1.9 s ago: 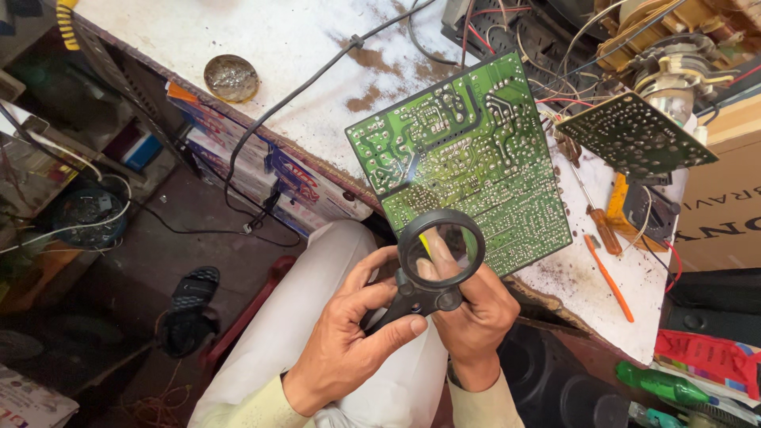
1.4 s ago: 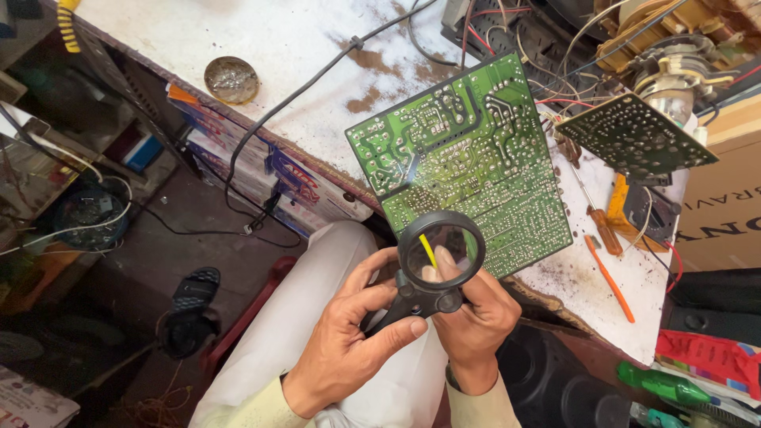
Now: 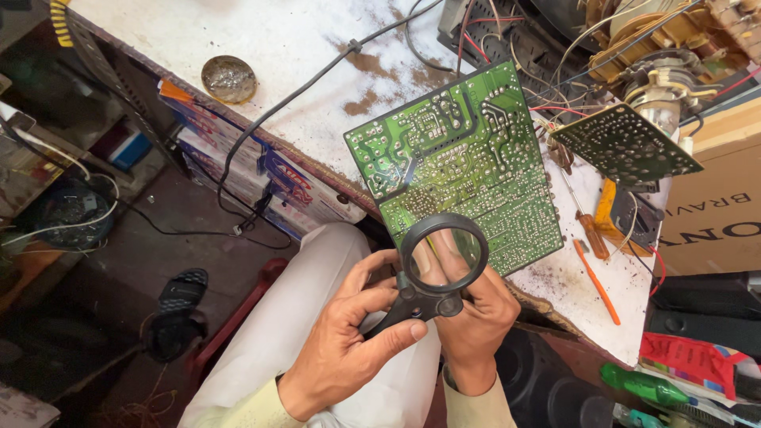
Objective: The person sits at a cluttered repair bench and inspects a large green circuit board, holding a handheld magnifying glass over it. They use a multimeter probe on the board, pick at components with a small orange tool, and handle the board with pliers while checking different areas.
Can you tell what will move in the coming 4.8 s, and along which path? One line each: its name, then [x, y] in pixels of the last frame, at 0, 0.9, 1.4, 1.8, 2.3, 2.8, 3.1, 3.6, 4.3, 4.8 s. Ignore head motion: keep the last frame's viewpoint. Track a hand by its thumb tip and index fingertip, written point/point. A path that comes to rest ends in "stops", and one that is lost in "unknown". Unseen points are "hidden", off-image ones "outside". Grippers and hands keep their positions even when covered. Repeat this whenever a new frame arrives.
black handheld magnifying glass: [433, 275] [432, 273] [132, 31] [175, 5] [178, 9] [213, 118] [406, 242] [435, 271] stops
thin yellow pick tool: [432, 248] [445, 247] [282, 115] [236, 70] [267, 70] [445, 186] [478, 254] [451, 247] [446, 249] hidden
left hand: [421, 334]/[421, 304] [414, 330]/[416, 303] [222, 106]/[177, 68] [235, 85]/[197, 80] [237, 86]/[197, 80] [269, 189]/[255, 176] [400, 302]/[388, 286] [429, 332]/[420, 301] stops
right hand: [428, 260]/[442, 236] [438, 272]/[451, 258] [299, 135]/[294, 111] [242, 88]/[243, 66] [274, 74]/[274, 66] [459, 202]/[448, 186] [479, 265]/[482, 251] [449, 260]/[457, 235] stops

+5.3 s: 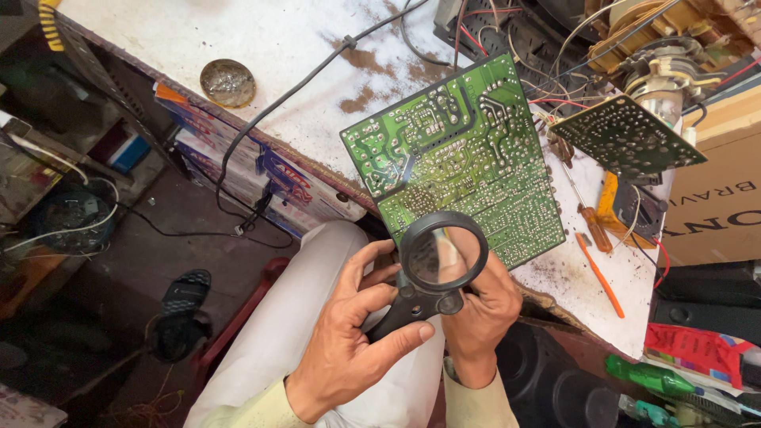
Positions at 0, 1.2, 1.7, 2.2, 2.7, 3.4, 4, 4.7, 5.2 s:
thin yellow pick tool: hidden [430, 252] [470, 250] [466, 252] [444, 245] [435, 241] [421, 241] hidden hidden
right hand: [451, 250]/[456, 231] [444, 258]/[449, 232] [459, 256]/[466, 242] [459, 265]/[472, 244] [436, 256]/[449, 230] [429, 256]/[444, 229] [416, 257]/[431, 229] stops

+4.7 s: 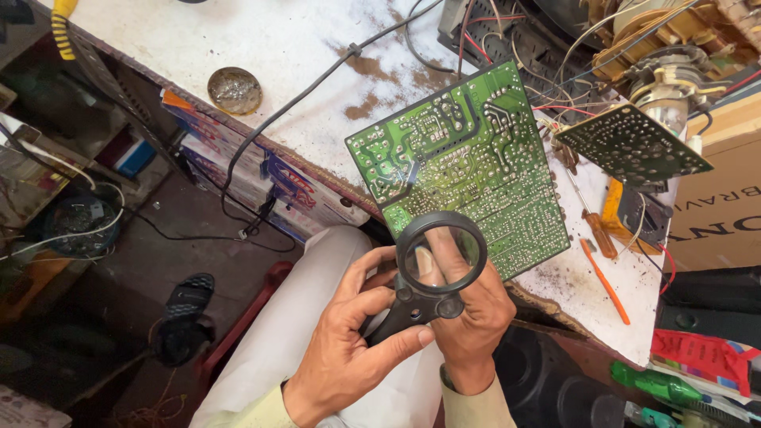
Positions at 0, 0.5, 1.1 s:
right hand: [424, 257]/[438, 229] [420, 259]/[435, 231] [439, 264]/[450, 235]

